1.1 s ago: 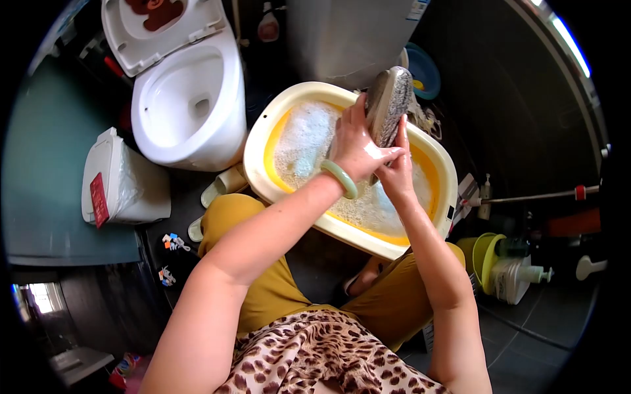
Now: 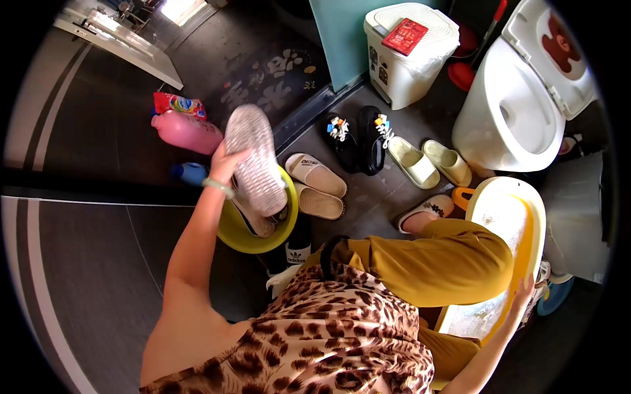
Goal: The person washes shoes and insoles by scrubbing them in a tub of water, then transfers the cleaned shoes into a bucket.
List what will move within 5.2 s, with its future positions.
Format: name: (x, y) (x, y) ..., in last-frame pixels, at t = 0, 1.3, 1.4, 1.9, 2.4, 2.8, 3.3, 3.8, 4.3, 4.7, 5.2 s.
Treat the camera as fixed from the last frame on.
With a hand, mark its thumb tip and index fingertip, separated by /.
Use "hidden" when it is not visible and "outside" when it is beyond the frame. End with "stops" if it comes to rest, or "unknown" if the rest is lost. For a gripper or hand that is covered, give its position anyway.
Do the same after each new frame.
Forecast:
grey-white knit sneaker: (254, 160) (226, 195) (221, 189) (221, 189) (221, 189) (221, 189) (221, 189) (222, 194) (215, 189) (220, 194) (223, 205)
navy sneaker with white-patterned sole: hidden (266, 195) (266, 195) (266, 195) (266, 195) (264, 194) (258, 175) stops
left hand: (243, 135)/(236, 119) (197, 183)/(201, 191) (196, 184)/(199, 192) (227, 162)/(220, 160) (247, 166)/(233, 163) (244, 167)/(227, 163) (235, 147)/(225, 144) (201, 156)/(194, 154) (215, 137)/(205, 141) (216, 162)/(208, 155) (229, 175)/(212, 164)
right hand: (515, 264)/(523, 258) (503, 287)/(509, 282) (505, 282)/(512, 278) (506, 268)/(514, 262) (499, 266)/(505, 259) (498, 256)/(504, 248) (490, 261)/(495, 254) (525, 244)/(531, 236) (512, 159)/(517, 141) (513, 177)/(517, 161) (307, 150)/(299, 122)

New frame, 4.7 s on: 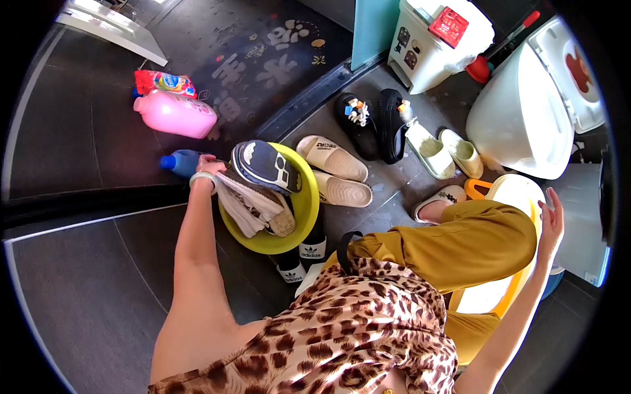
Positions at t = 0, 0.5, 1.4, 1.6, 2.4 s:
grey-white knit sneaker: (243, 202) (269, 229) (241, 195) (245, 195) (260, 199)
grey-white knit sneaker: (279, 217) (279, 217) (279, 217) (254, 180) (247, 174)
left hand: (217, 152)/(206, 143) (239, 169)/(217, 157) (229, 156)/(231, 160) (241, 161)/(240, 166) (236, 161)/(226, 159)
right hand: (539, 189)/(542, 175) (380, 158)/(371, 121) (277, 171)/(273, 161) (275, 181)/(272, 164) (287, 188)/(287, 164)

